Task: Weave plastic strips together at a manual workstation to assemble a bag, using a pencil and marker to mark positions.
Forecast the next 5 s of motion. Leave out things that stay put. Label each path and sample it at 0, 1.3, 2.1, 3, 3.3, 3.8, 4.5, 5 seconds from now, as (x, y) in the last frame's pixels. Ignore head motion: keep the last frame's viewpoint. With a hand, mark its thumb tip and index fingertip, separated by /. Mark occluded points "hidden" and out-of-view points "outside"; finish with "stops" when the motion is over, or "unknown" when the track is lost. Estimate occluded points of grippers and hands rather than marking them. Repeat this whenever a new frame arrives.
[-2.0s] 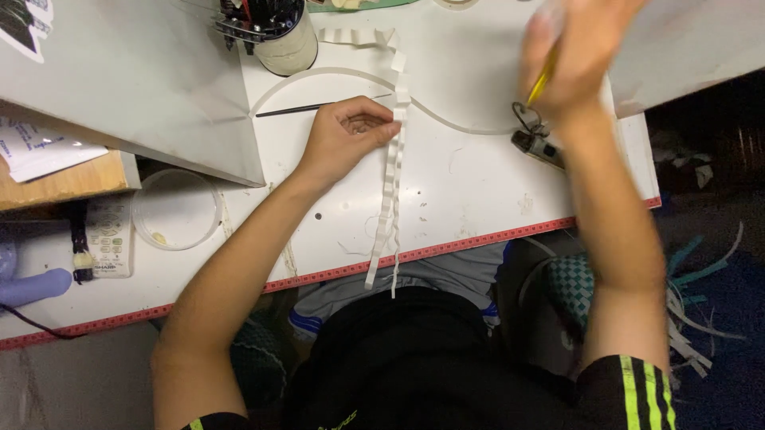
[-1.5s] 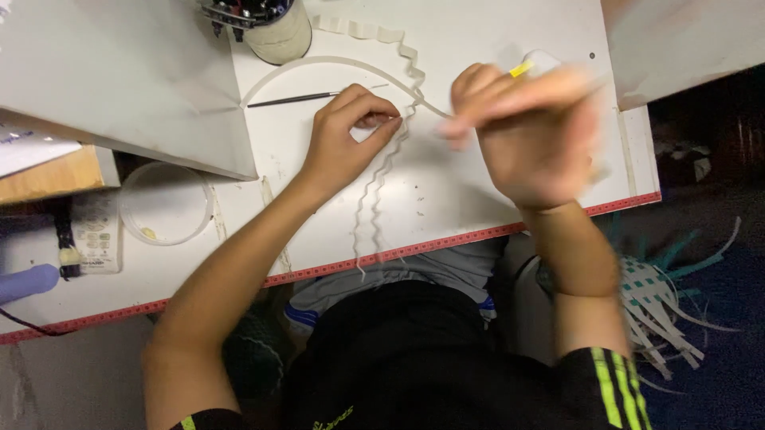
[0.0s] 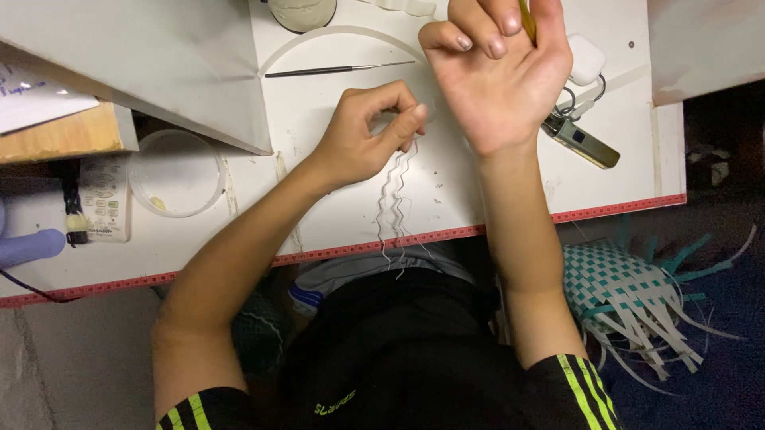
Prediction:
crinkled white plastic strip: (416, 125) (421, 134) (419, 136) (414, 138) (415, 138) (415, 142) (419, 146) (421, 146)
yellow pencil-like pointed tool: (526, 20) (483, 156) (466, 141) (462, 146) (458, 147) (449, 154) (441, 161) (446, 163)
thin black brush: (329, 69) (329, 69) (310, 106) (292, 114) (290, 112) (290, 109) (299, 100) (292, 99)
smooth curved white plastic strip: (388, 38) (388, 38) (388, 38) (434, 104) stops
left hand: (425, 111)/(414, 133) (409, 95)/(409, 117) (405, 115)/(411, 122) (406, 122)/(420, 118) (407, 125)/(420, 118) (409, 126)/(417, 118) (409, 119)/(414, 120) (408, 118)/(409, 121)
right hand: outside/(525, 30) (468, 150)/(472, 146) (454, 137)/(450, 137) (452, 142)/(445, 137) (447, 144)/(440, 139) (441, 148)/(437, 148) (432, 154)/(430, 151) (437, 156)/(435, 155)

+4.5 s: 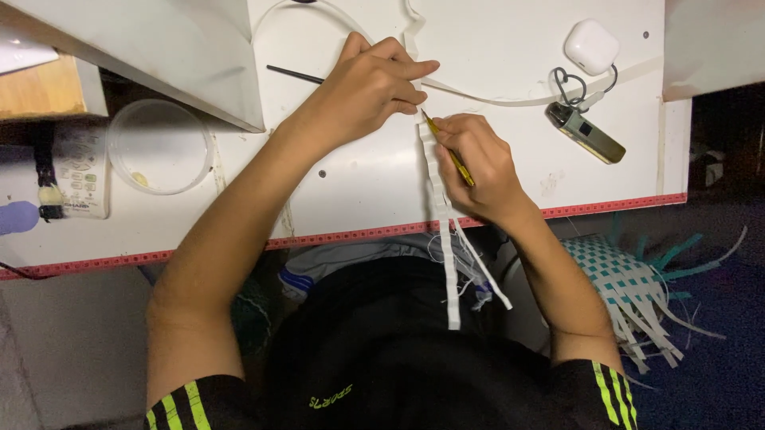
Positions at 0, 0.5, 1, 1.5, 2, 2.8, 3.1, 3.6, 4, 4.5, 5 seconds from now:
yellow pencil-like pointed tool: (451, 150) (455, 153) (463, 170) (470, 130) (449, 138) (451, 153) (467, 160) (451, 135) (448, 148) (455, 155) (466, 164)
left hand: (417, 104)/(422, 106) (417, 103)/(417, 106) (417, 95)/(424, 88) (409, 100)/(417, 104) (409, 98)/(419, 100) stops
right hand: (442, 143)/(440, 140) (446, 146)/(444, 144) (451, 161)/(450, 163) (464, 123)/(457, 131) (443, 132)/(442, 136) (441, 146)/(441, 148) (456, 151)/(455, 155) (442, 129)/(440, 130) (439, 137)/(438, 141) (446, 149)/(446, 151) (458, 154)/(457, 162)

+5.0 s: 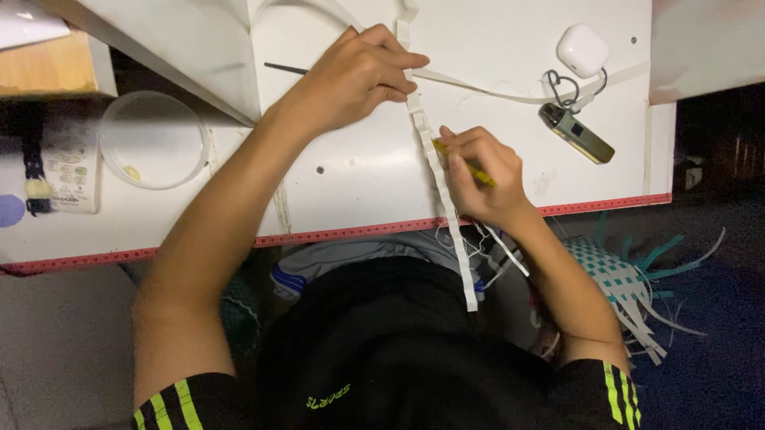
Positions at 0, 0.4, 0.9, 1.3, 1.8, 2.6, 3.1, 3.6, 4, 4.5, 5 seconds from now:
yellow pencil-like pointed tool: (464, 162) (451, 131) (458, 143) (452, 143) (456, 141) (454, 147) (459, 143) (464, 133) (457, 131) (460, 119) (449, 134)
right hand: (457, 152)/(455, 161) (442, 124)/(442, 129) (452, 131)/(451, 143) (448, 133)/(447, 145) (449, 132)/(445, 137) (447, 137)/(447, 148) (453, 134)/(451, 143) (458, 123)/(451, 132) (449, 120)/(444, 125) (447, 105)/(450, 125) (439, 130)/(437, 131)

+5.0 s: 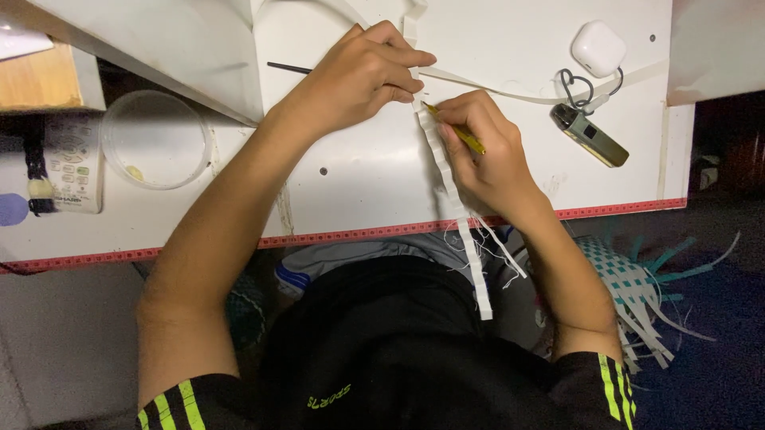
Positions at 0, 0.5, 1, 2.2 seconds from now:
yellow pencil-like pointed tool: (455, 129) (462, 133) (458, 129) (508, 118)
right hand: (445, 124)/(443, 125) (454, 130)/(450, 126) (450, 125)/(446, 124) (496, 114)/(516, 136)

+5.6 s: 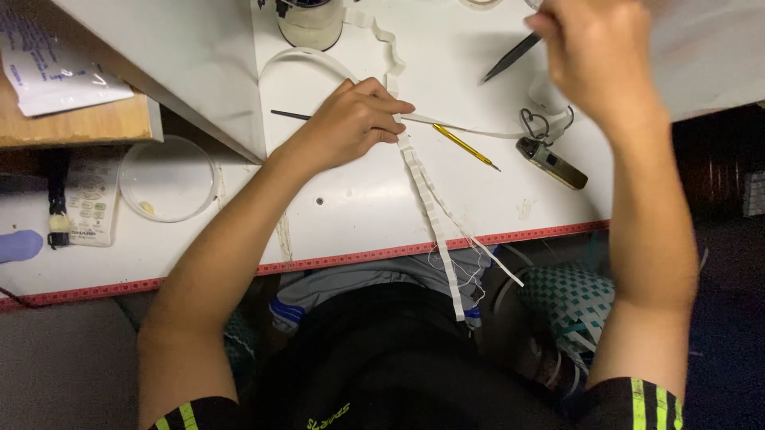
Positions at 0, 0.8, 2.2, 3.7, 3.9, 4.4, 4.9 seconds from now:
black tweezers: (514, 55) (447, 124) (446, 145) (445, 151) (445, 153) (447, 156) (456, 149)
right hand: (529, 17)/(551, 31) (425, 126)/(428, 129) (420, 148)/(418, 143) (431, 152)/(427, 152) (433, 153)/(428, 153) (434, 156)/(425, 157) (438, 152)/(432, 149)

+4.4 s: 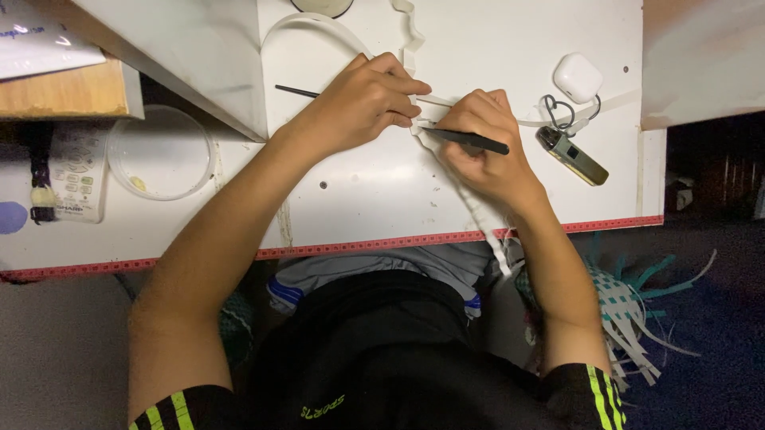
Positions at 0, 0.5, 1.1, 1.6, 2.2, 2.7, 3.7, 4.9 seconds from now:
black tweezers: (467, 139) (477, 131) (500, 119) (494, 117) (476, 128) (471, 128) (467, 137) (510, 82)
right hand: (453, 138)/(444, 138) (458, 133)/(451, 129) (475, 129)/(463, 127) (469, 118)/(464, 116) (448, 131)/(446, 125) (440, 127)/(440, 125) (436, 137)/(433, 132) (509, 89)/(528, 102)

